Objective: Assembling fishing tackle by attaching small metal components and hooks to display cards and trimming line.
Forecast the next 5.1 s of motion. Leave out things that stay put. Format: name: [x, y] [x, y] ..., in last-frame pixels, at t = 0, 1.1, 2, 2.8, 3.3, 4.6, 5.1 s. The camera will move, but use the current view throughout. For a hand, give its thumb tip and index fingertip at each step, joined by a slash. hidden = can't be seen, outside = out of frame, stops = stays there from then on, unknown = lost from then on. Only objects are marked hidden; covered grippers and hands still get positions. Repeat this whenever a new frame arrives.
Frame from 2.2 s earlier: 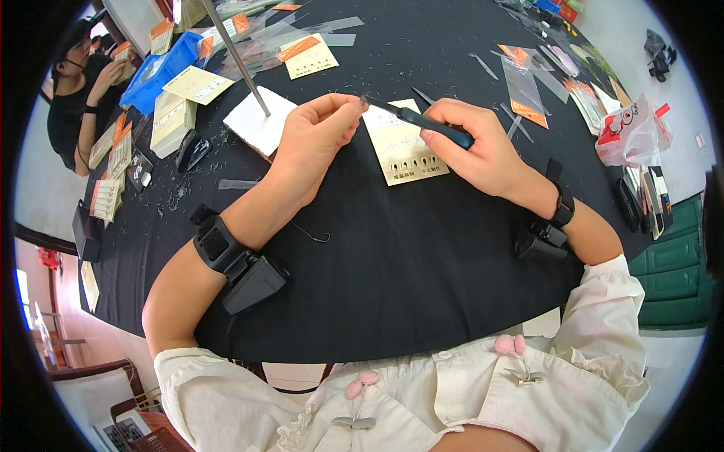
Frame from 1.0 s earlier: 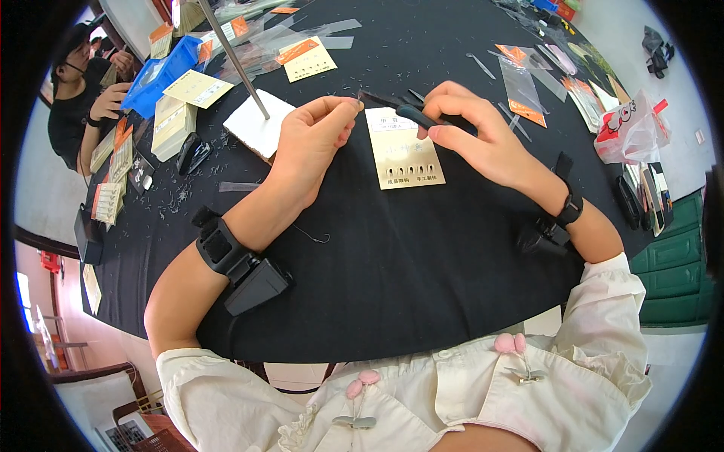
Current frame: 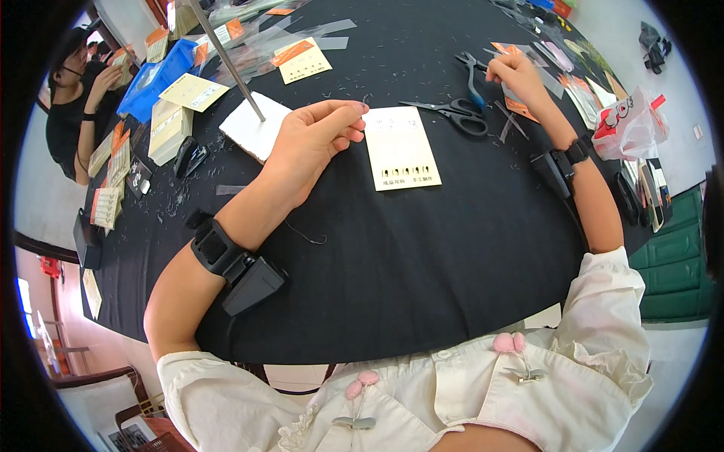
black scissors: [451, 112] [428, 93] [410, 115] [411, 115] [412, 116] [405, 90] [409, 83]
fishing hook with line: [365, 102] [361, 100] [363, 102] [365, 104] [365, 105] [379, 116] [369, 107]
left hand: [361, 106]/[367, 110] [357, 101]/[363, 106] [356, 105]/[362, 108] [361, 107]/[362, 110] [361, 106]/[362, 109] [374, 122]/[374, 124] [361, 109]/[367, 111]
right hand: [487, 66]/[487, 78] [439, 121]/[444, 110] [425, 138]/[438, 114] [428, 134]/[443, 119] [431, 135]/[449, 125] [385, 123]/[401, 111] [391, 113]/[411, 105]

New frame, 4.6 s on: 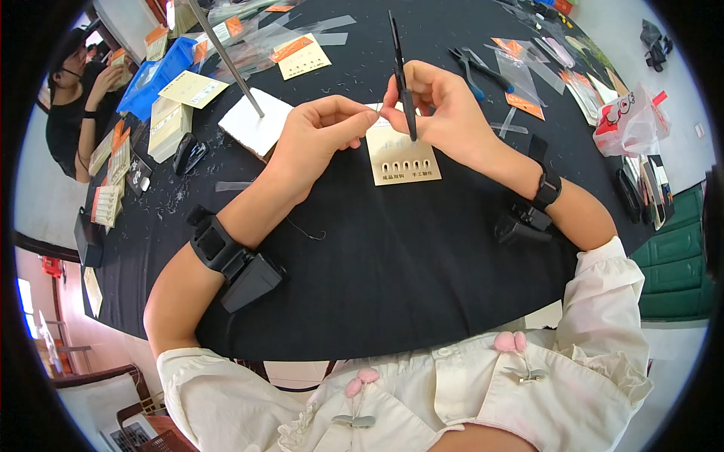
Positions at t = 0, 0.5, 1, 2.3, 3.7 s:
black scissors: [404, 85] [409, 78] [394, 100] [465, 59] [512, 109]
fishing hook with line: [378, 111] [368, 102] [345, 87] [364, 97] [315, 235]
left hand: [374, 116]/[373, 119] [360, 103]/[367, 106] [337, 90]/[346, 92] [364, 102]/[365, 104] [295, 244]/[296, 235]
right hand: [384, 117]/[400, 106] [390, 108]/[410, 100] [409, 125]/[420, 99] [476, 78]/[493, 78] [554, 127]/[556, 125]

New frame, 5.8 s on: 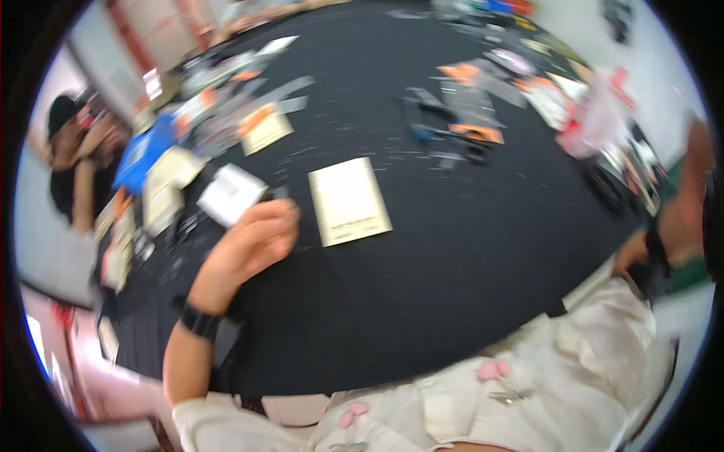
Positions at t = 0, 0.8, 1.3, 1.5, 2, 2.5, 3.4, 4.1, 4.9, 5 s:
fishing hook with line: hidden [270, 216] [271, 217] [274, 216] hidden hidden [321, 230] [294, 199] [311, 210] [309, 208]
left hand: [283, 220]/[293, 220] [263, 216]/[263, 222] [265, 218]/[263, 225] [269, 219]/[265, 225] [274, 220]/[274, 224] [296, 222]/[298, 226] [316, 236]/[319, 239] [291, 201]/[291, 204] [303, 216]/[306, 217] [300, 213]/[305, 214]

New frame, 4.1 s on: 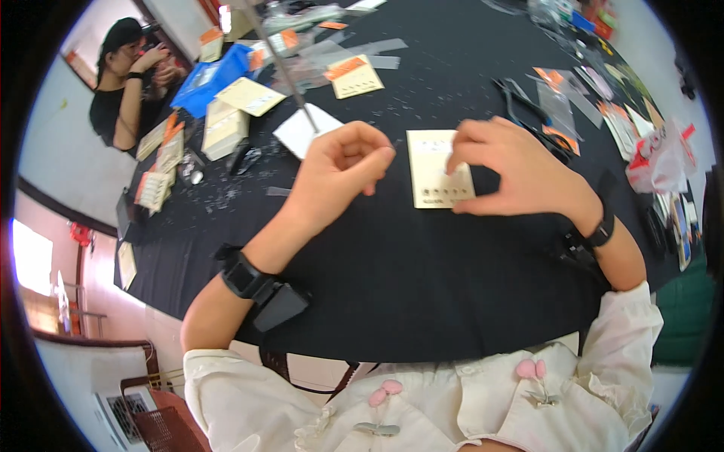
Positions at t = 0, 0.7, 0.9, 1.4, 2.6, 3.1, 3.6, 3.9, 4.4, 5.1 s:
cream hook display card: [439, 168] [442, 169] [442, 166] [438, 147] [421, 151] [419, 143] [437, 155] [440, 154] [437, 149] [431, 160]
fishing hook with line: [395, 150] [406, 167] [404, 164] [401, 159] [400, 147] [379, 131] [397, 151] [397, 151] [412, 186] [414, 201]
left hand: [392, 152]/[389, 155] [398, 171]/[398, 173] [395, 167]/[396, 169] [393, 163]/[395, 163] [391, 163]/[394, 156] [371, 138]/[378, 137] [388, 156]/[394, 153] [390, 159]/[392, 156] [391, 192]/[395, 184] [398, 199]/[400, 192]
right hand: [466, 205]/[462, 170] [476, 203]/[469, 160] [472, 200]/[465, 162] [475, 183]/[463, 161] [469, 154]/[455, 140] [467, 157]/[449, 125] [455, 192]/[434, 147] [456, 190]/[437, 144] [455, 197]/[436, 147] [453, 210]/[430, 160]

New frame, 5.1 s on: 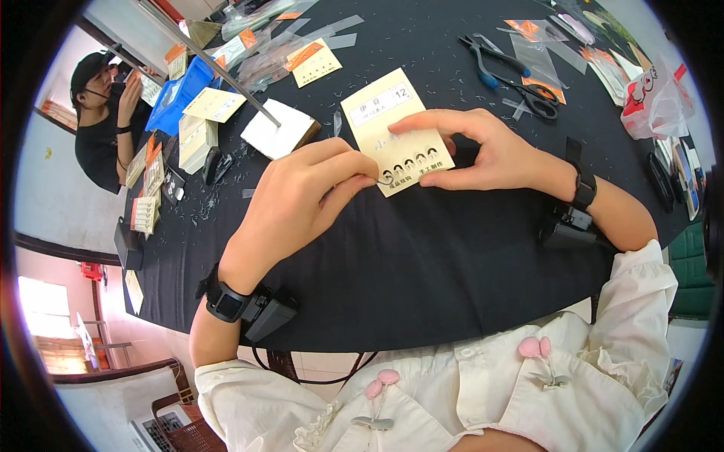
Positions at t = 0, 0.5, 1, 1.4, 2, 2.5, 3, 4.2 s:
cream hook display card: [396, 132] [394, 137] [392, 144] [392, 147] [420, 174] [437, 205] [435, 208] [430, 200]
fishing hook with line: [384, 179] [381, 183] [390, 186] [390, 188] [419, 219] [437, 245] [438, 248] [428, 238]
left hand: [365, 180]/[366, 172] [359, 180]/[359, 170] [335, 148]/[335, 138] [327, 131]/[327, 127] [348, 151]/[349, 139] [377, 183]/[380, 173] [371, 177]/[377, 165] [377, 173]/[389, 168]
right hand: [429, 182]/[394, 133] [431, 185]/[395, 140] [437, 189]/[397, 152] [439, 186]/[396, 152] [439, 152]/[397, 95] [422, 184]/[403, 179] [425, 189]/[403, 184] [426, 179]/[402, 176]

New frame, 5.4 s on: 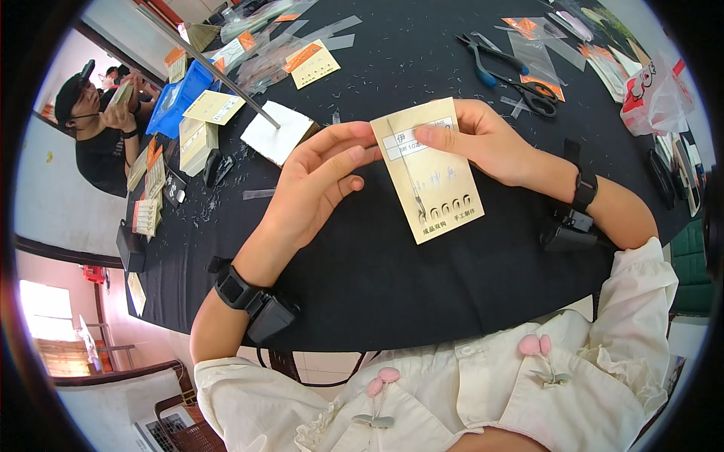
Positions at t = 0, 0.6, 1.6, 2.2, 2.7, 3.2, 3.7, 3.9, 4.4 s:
cream hook display card: [429, 169] [427, 135] [429, 136] [425, 144] stops
fishing hook with line: [420, 207] [404, 165] [411, 167] [427, 170] [427, 170] [427, 170] hidden hidden hidden
stack of orange-topped hook cards: hidden [112, 115] [112, 115] [112, 115] [112, 115] [112, 115] [112, 115] [112, 115] [106, 173]
left hand: [355, 147]/[368, 127] [388, 177]/[392, 175] [402, 180]/[406, 181] [89, 143]/[100, 137] [104, 155]/[106, 160] [113, 147]/[115, 153] [106, 154]/[118, 159] [110, 158]/[113, 156] [109, 156]/[117, 148]
right hand: [420, 135]/[399, 133] [433, 101]/[413, 101] [444, 104]/[422, 104] [461, 92]/[439, 42] [446, 146]/[406, 100] [454, 182]/[414, 141] [394, 207]/[358, 175] [365, 222]/[330, 192] [392, 195]/[363, 172]

